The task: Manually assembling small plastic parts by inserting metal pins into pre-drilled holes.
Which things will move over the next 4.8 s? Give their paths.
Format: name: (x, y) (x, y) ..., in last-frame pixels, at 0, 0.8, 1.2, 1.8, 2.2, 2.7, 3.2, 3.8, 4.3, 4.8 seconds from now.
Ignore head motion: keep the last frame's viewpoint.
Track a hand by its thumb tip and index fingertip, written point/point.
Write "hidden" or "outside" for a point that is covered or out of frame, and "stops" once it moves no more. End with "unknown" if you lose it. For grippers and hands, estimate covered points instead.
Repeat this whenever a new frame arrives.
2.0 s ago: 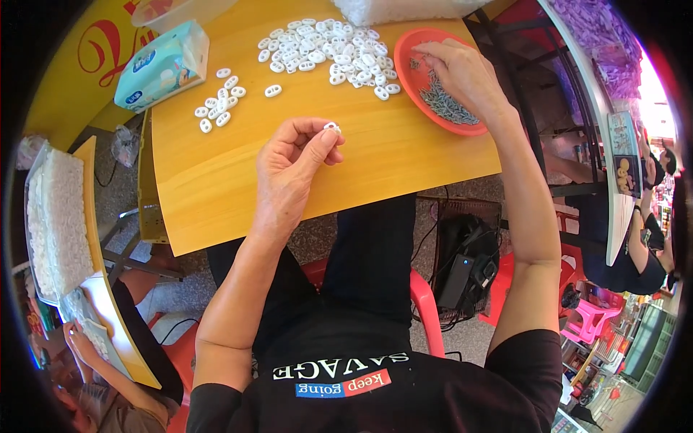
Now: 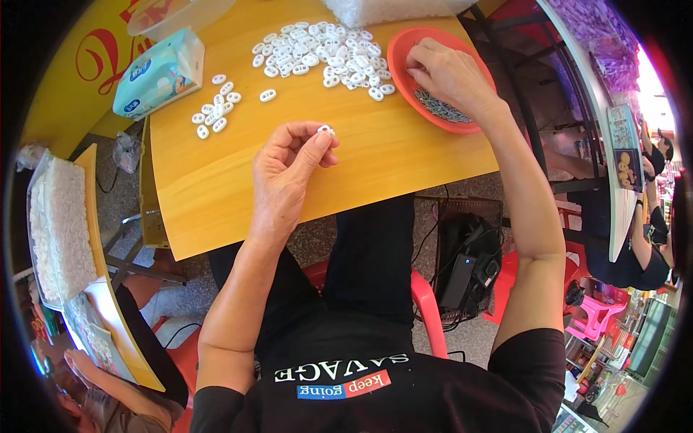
right hand: (417, 67)/(417, 61) (440, 57)/(429, 50) (445, 57)/(429, 48) (438, 55)/(428, 46) (439, 55)/(428, 47) (442, 51)/(432, 43) (416, 68)/(417, 65) (347, 107)/(342, 104) (336, 114)/(329, 116) (330, 120)/(330, 121)

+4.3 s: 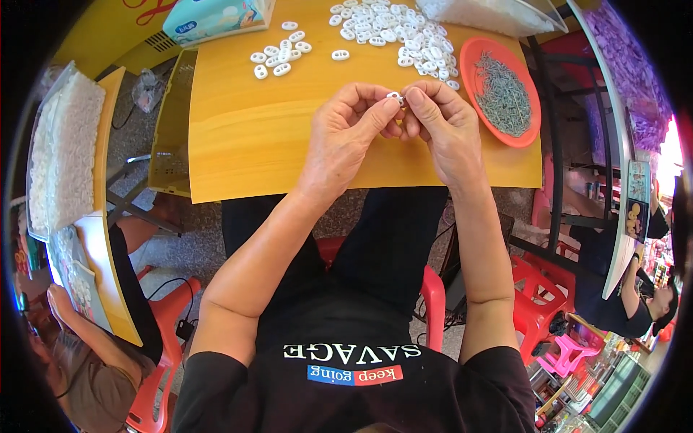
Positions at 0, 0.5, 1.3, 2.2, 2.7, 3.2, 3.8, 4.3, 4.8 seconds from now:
thin metal pin: (404, 99) (405, 98) (406, 96) hidden hidden (402, 98) (405, 101) (396, 100) (386, 98)
right hand: (415, 92)/(404, 93) (405, 96)/(402, 98) (415, 92)/(409, 93) (409, 94)/(411, 93) (404, 96)/(406, 96) (415, 97)/(421, 91) (411, 104)/(413, 104) (414, 105)/(421, 105) (404, 89)/(405, 95)

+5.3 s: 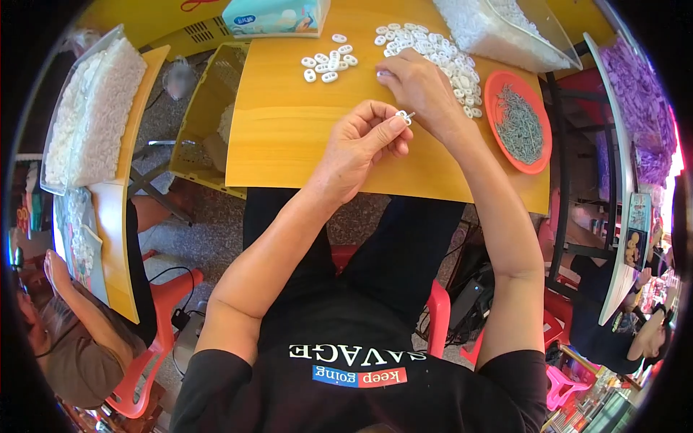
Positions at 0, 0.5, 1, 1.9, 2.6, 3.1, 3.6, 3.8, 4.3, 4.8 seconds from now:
white oval plastic piece: (403, 117) (401, 116) (402, 117) hidden hidden (407, 123) (407, 123) (407, 122) (409, 121) (405, 131)
white oval plastic piece: (381, 74) (419, 102) (414, 109) (424, 112) (421, 114) (422, 116) (420, 117) (415, 120) (412, 120) (407, 128)
right hand: (390, 76)/(385, 67) (428, 97)/(418, 90) (417, 113)/(414, 104) (430, 111)/(425, 100) (429, 114)/(425, 101) (430, 116)/(424, 103) (427, 119)/(423, 105) (424, 121)/(418, 109) (418, 124)/(414, 111) (423, 131)/(423, 92)

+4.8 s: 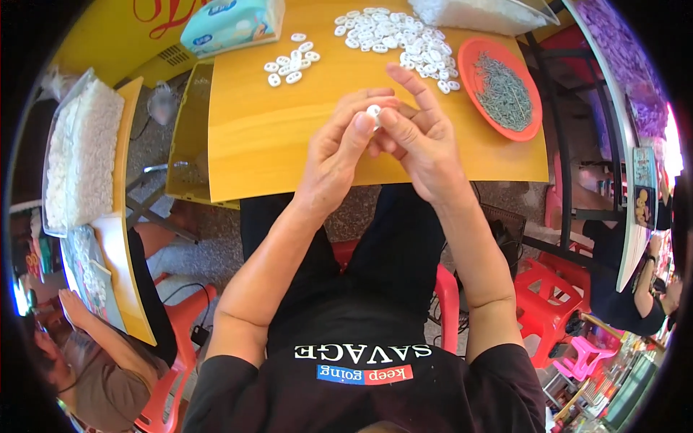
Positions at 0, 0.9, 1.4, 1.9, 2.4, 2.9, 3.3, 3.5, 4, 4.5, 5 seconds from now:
white oval plastic piece: (374, 116) (181, 119) hidden hidden hidden hidden hidden hidden hidden hidden hidden
white oval plastic piece: (374, 113) (181, 118) hidden hidden hidden hidden hidden hidden hidden hidden hidden
white oval plastic piece: hidden hidden (381, 80) (358, 79) (330, 80) (334, 84) stops
white oval plastic piece: hidden hidden hidden hidden hidden (390, 89) (383, 96) (383, 99) (397, 110) (399, 113) (399, 119)
left hand: (368, 115)/(390, 103) (190, 117)/(189, 104) (192, 117)/(183, 102) (346, 82)/(348, 72) (352, 94)/(351, 73) (363, 119)/(364, 107) (366, 122)/(367, 110) (383, 105)/(384, 98) (391, 110)/(394, 107) (392, 113)/(395, 111) (394, 119)/(397, 116)
right hand: (390, 112)/(388, 73) (415, 68)/(413, 62) (395, 87)/(391, 81) (418, 67)/(414, 61) (433, 89)/(425, 75) (403, 89)/(406, 82) (393, 97)/(394, 92) (394, 106)/(393, 100) (493, 85)/(493, 80) (486, 74)/(487, 71) (502, 73)/(498, 70)

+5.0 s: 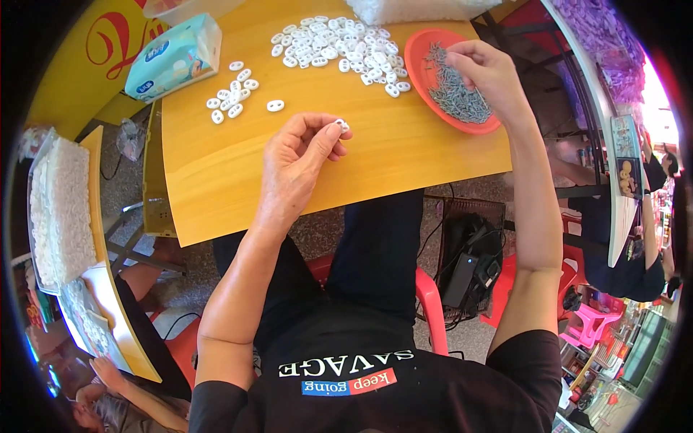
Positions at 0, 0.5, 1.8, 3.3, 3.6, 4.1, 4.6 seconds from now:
white oval plastic piece: (275, 105) (275, 105) (275, 105) (272, 105) (295, 92) (304, 107) (305, 113)
white oval plastic piece: (342, 126) (333, 116) (332, 115) (270, 136) (272, 135) (293, 123) (299, 123)
thin metal pin: hidden (351, 109) (336, 112) (275, 127) (276, 127) (298, 117) hidden
left hand: (336, 127)/(340, 123) (330, 119)/(334, 118) (331, 117)/(332, 122) (269, 139)/(271, 138) (268, 136)/(272, 136) (290, 124)/(296, 127) (298, 124)/(303, 129)
right hand: (451, 57)/(448, 55) (363, 103)/(355, 102) (340, 108)/(345, 113) (281, 110)/(274, 96) (298, 89)/(292, 85) (314, 101)/(307, 94) (314, 114)/(310, 101)

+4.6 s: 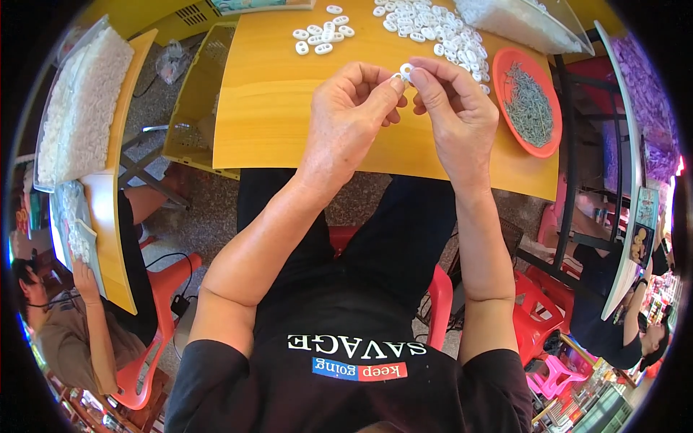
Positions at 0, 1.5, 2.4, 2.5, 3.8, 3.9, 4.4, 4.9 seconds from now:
white oval plastic piece: (407, 73) (356, 78) hidden hidden hidden hidden hidden hidden
white oval plastic piece: (398, 79) (349, 81) hidden hidden hidden hidden hidden hidden
white oval plastic piece: hidden hidden (425, 93) (420, 95) (444, 126) (443, 126) (442, 120) (440, 120)
left hand: (401, 79)/(398, 86) (343, 81)/(375, 79) (223, 78)/(212, 58) (254, 74)/(247, 51) (443, 126)/(440, 123) (443, 126)/(440, 123) (439, 118)/(438, 117) (437, 116)/(436, 116)
right hand: (417, 77)/(415, 64) (371, 83)/(382, 51) (431, 102)/(434, 93) (427, 103)/(430, 95) (513, 94)/(514, 91) (511, 94)/(512, 91) (531, 90)/(528, 80) (542, 97)/(534, 83)

